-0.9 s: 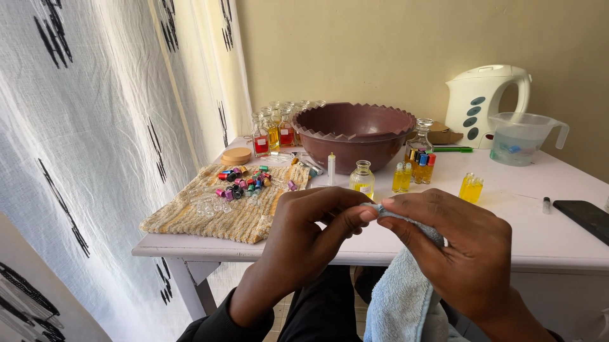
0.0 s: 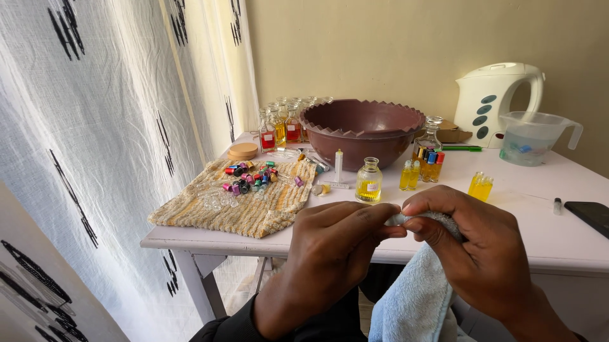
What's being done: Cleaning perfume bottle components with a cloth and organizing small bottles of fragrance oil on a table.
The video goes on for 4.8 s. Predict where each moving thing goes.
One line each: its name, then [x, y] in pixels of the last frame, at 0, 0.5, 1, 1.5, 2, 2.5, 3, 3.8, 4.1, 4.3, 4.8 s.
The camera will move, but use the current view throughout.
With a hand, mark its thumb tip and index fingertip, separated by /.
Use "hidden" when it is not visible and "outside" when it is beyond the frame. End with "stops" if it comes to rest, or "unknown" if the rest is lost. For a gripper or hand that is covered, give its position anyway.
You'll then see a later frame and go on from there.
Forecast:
light blue cloth: [414, 290] [414, 290] [412, 285] [419, 294] [410, 294] [405, 288] [402, 285] [405, 289] [409, 288] [409, 289] [400, 296]
small translucent perfume bottle part: [395, 219] [389, 213] [389, 208] [394, 220] [386, 206] [378, 204] [367, 198] [381, 202] [380, 201] [384, 202] [383, 208]
left hand: [395, 226]/[396, 212] [403, 233]/[396, 190] [391, 213]/[394, 216] [392, 225]/[396, 209] [382, 213]/[391, 195] [385, 211]/[386, 202] [383, 202]/[380, 204] [374, 198]/[380, 208] [372, 197]/[382, 210] [375, 199]/[387, 210] [381, 207]/[388, 222]
right hand: [413, 220]/[408, 210] [410, 214]/[406, 204] [406, 210]/[406, 202] [414, 221]/[411, 212] [399, 221]/[402, 212] [390, 212]/[389, 205] [381, 208]/[384, 197] [401, 209]/[388, 199] [394, 217]/[390, 204] [398, 212]/[394, 206] [396, 215]/[398, 216]

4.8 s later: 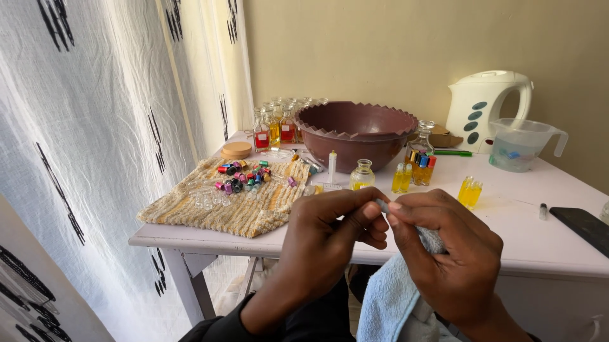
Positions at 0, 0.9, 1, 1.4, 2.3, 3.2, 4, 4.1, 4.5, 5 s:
light blue cloth: [396, 290] [406, 290] [399, 286] [381, 280] [394, 279] [398, 290] [422, 294] [419, 290] [397, 277] [399, 280]
small translucent perfume bottle part: [381, 204] [379, 203] [379, 200] [354, 186] [368, 196] [377, 206] [383, 218] [382, 212] [366, 198] [372, 201]
left hand: [378, 203]/[385, 218] [380, 208]/[384, 213] [385, 217]/[388, 197] [364, 192]/[359, 205] [367, 190]/[371, 209] [375, 207]/[382, 215] [365, 214]/[391, 208] [372, 217]/[390, 197] [363, 197]/[368, 209] [369, 192]/[359, 230]
right hand: [393, 211]/[395, 212] [396, 213]/[416, 166] [395, 209]/[413, 161] [354, 225]/[368, 194] [373, 211]/[384, 200] [389, 216]/[395, 209] [392, 222]/[402, 215] [392, 217]/[401, 210] [384, 214]/[384, 195] [385, 214]/[383, 201]

